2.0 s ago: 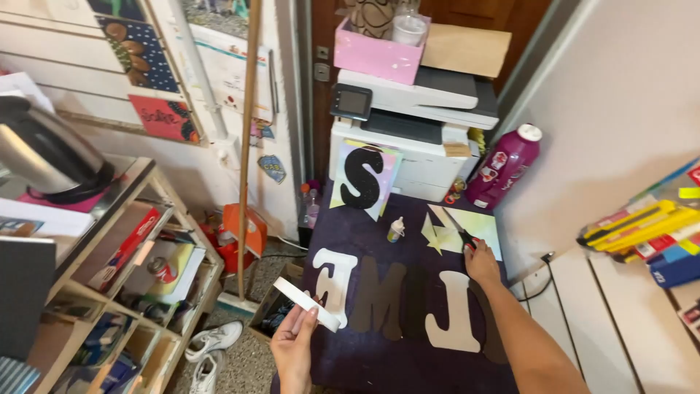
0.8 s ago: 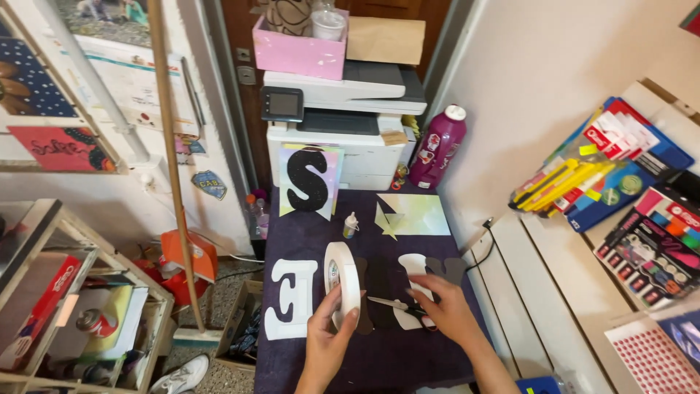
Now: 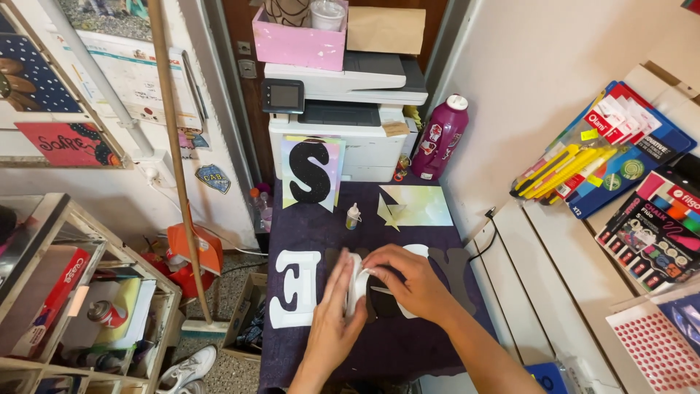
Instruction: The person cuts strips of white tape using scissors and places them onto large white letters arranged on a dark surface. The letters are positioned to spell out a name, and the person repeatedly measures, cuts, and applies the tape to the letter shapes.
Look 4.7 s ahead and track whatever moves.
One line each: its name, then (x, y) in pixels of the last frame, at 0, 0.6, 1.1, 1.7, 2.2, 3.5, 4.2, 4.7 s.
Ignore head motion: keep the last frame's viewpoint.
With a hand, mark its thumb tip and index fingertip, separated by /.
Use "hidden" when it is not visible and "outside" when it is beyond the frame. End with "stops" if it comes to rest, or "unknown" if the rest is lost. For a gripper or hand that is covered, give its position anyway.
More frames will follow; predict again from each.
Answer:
roll of white tape: (355, 287) (367, 302) (364, 293) (364, 303) (363, 304) (339, 295) (346, 320) (354, 322)
scissors with red and black handles: (385, 291) (385, 291) (385, 291) (385, 291) (417, 297) (411, 290) (410, 314) (416, 332)
left hand: (363, 300)/(352, 257) (376, 304)/(379, 271) (373, 300)/(366, 255) (378, 306)/(375, 264) (369, 299)/(359, 250) (353, 293)/(349, 242) (365, 334)/(359, 251) (374, 340)/(376, 255)
right hand: (373, 269)/(364, 268) (393, 250)/(386, 227) (383, 336)/(377, 307) (372, 330)/(369, 300) (424, 301)/(421, 291) (426, 307)/(425, 286) (435, 315)/(427, 291) (436, 319)/(432, 314)

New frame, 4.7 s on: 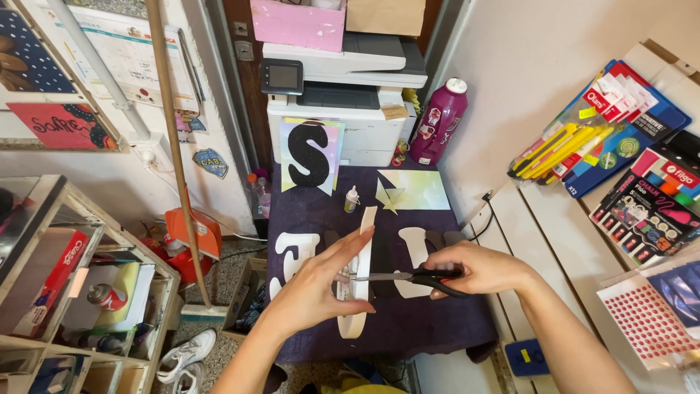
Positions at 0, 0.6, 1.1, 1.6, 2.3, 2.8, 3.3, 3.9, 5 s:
roll of white tape: (353, 293) (357, 293) (347, 295) (318, 297) (325, 340) (300, 352) (285, 372) (290, 367) (292, 360)
scissors with red and black handles: (416, 277) (418, 275) (406, 280) (422, 286) (435, 285) stops
strip of white tape: hidden (371, 234) (353, 226) (332, 236) (359, 293) (340, 251) (327, 261) stops
left hand: (372, 311)/(375, 229) (377, 313)/(379, 228) (360, 301)/(361, 221) (336, 305)/(307, 224) (349, 365)/(356, 280) (318, 349)/(283, 278) (300, 366)/(251, 297) (305, 361)/(257, 289) (309, 358)/(263, 285)
right hand: (433, 293)/(429, 288) (444, 280)/(434, 286) (424, 306)/(414, 264) (442, 309)/(436, 278) (369, 290)/(363, 280) (343, 247)/(347, 245) (330, 256)/(343, 244) (331, 256)/(343, 246) (323, 273)/(327, 246)

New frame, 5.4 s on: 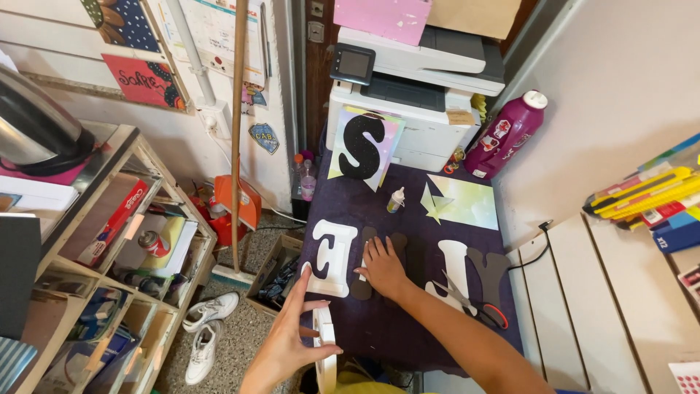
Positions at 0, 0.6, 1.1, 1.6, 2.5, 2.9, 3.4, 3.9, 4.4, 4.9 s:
roll of white tape: (325, 348) (357, 308) (384, 304) (397, 327) (409, 314) (407, 297) (400, 287) (417, 302) (418, 307) (416, 310)
left hand: (340, 347)/(305, 266) (374, 313)/(347, 252) (410, 335)/(404, 266) (415, 324)/(419, 294) (423, 306)/(428, 262) (422, 294)/(428, 251) (416, 291)/(424, 245) (425, 301)/(445, 257) (431, 312)/(456, 266) (429, 317)/(460, 275)
right hand: (354, 269)/(364, 243) (370, 305)/(361, 289) (399, 298)/(400, 295) (420, 285)/(419, 279) (486, 304)/(487, 293) (483, 334)/(493, 320) (493, 337)/(485, 313) (501, 328)/(487, 307) (497, 328)/(483, 315) (497, 332)/(489, 324)

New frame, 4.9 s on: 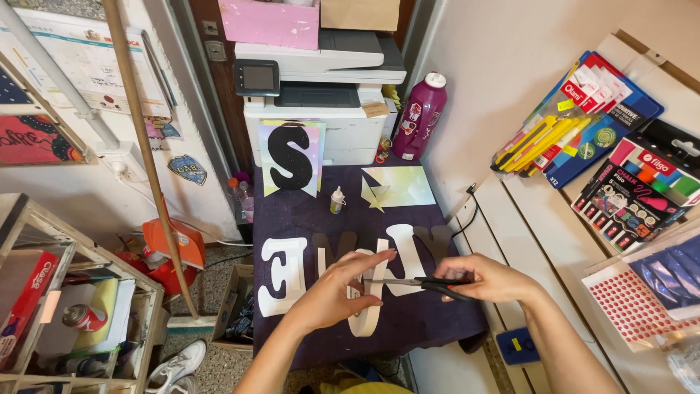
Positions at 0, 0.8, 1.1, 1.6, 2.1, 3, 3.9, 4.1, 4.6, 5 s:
roll of white tape: (364, 298) (345, 304) (328, 302) (272, 330) (290, 357) (251, 384) (241, 382) stops
scissors with red and black handles: (423, 283) (409, 288) (436, 268) (425, 286) (434, 289) stops
strip of white tape: (381, 257) (357, 242) (344, 246) (267, 266) (299, 292) (275, 270) stops
left hand: (378, 301)/(394, 253) (363, 301)/(366, 231) (345, 304)/(351, 237) (285, 326)/(297, 278) (306, 355)/(322, 326) (269, 381)/(260, 325) (259, 380)/(245, 321) stops
right hand: (443, 295)/(435, 289) (442, 308)/(421, 275) (461, 294)/(451, 256) (439, 306)/(442, 285) (310, 286)/(301, 282) (274, 264)/(277, 250) (274, 260)/(275, 258) (273, 261)/(273, 260) (269, 277)/(271, 260) (267, 279)/(272, 251)

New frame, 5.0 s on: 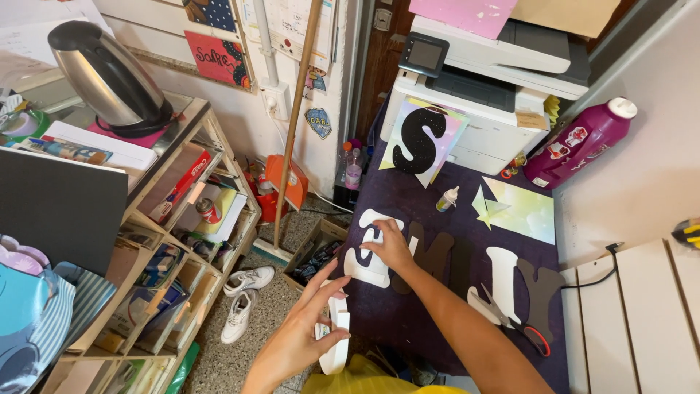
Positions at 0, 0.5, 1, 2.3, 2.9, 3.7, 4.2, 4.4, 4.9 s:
roll of white tape: (332, 326) (337, 321) (397, 289) (455, 324) (482, 288) (470, 318) (460, 305) (436, 281) (424, 276)
left hand: (346, 333)/(352, 277) (349, 327)/(357, 273) (407, 297)/(421, 243) (499, 291)/(510, 288) (494, 318)/(506, 244) (498, 327)/(506, 281) (472, 314)/(493, 277) (449, 289)/(465, 244) (439, 285)/(459, 239)
right hand: (360, 245)/(371, 222) (361, 252)/(371, 225) (474, 234)/(471, 228) (475, 296)/(462, 289) (506, 279)/(501, 270) (498, 274)/(519, 255) (521, 301)/(528, 288) (523, 338)/(529, 328) (523, 353)/(528, 341)

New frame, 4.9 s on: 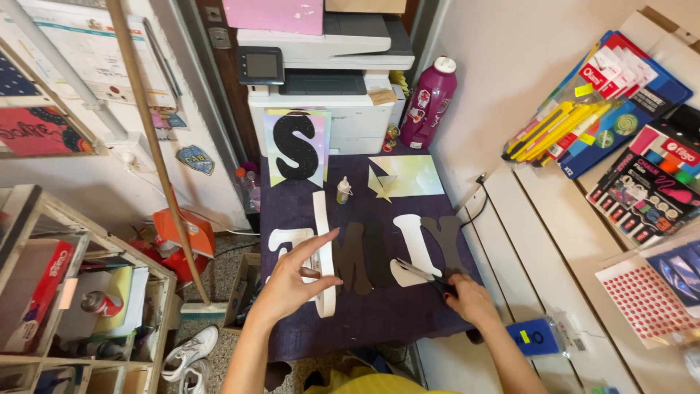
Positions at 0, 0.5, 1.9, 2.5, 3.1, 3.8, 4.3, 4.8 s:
roll of white tape: (324, 278) (344, 293) (325, 312) (338, 344) (310, 339) (317, 329) stops
scissors with red and black handles: (433, 280) (421, 288) (445, 271) (428, 272) stops
strip of white tape: hidden hidden (338, 247) (375, 263) (356, 250) stops
left hand: (338, 281)/(339, 231) (361, 302)/(374, 246) (350, 320)/(357, 255) (370, 344)/(383, 290) (352, 325)/(359, 296) (366, 328)/(363, 294) stops
right hand: (449, 297)/(449, 284) (427, 309)/(422, 292) (453, 286)/(464, 272) (379, 260)/(377, 261) (358, 247)/(363, 237) (357, 250)/(362, 241) (356, 251)/(368, 238) (360, 242)/(364, 239)

